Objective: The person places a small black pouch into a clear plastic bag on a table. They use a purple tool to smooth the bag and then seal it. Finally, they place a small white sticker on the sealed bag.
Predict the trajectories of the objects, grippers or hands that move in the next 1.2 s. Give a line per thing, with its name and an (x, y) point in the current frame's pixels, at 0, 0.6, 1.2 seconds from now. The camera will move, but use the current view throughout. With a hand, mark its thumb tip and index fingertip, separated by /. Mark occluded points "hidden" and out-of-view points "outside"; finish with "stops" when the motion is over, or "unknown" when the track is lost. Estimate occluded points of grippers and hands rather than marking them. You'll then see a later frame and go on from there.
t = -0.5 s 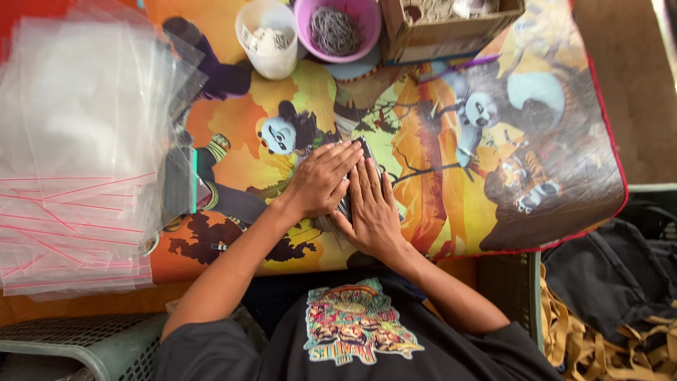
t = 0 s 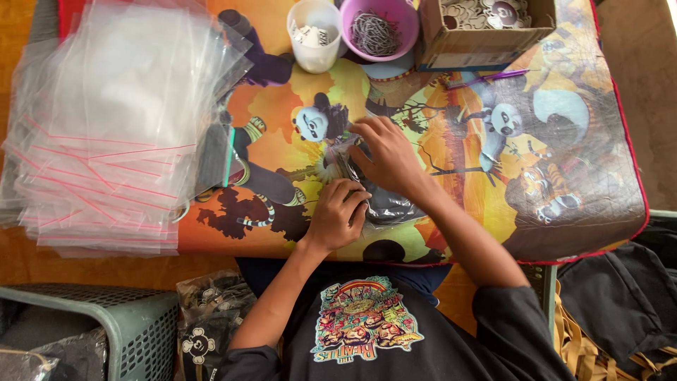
right hand: (348, 152)/(348, 133) (330, 149)/(337, 148) (333, 150)/(346, 148)

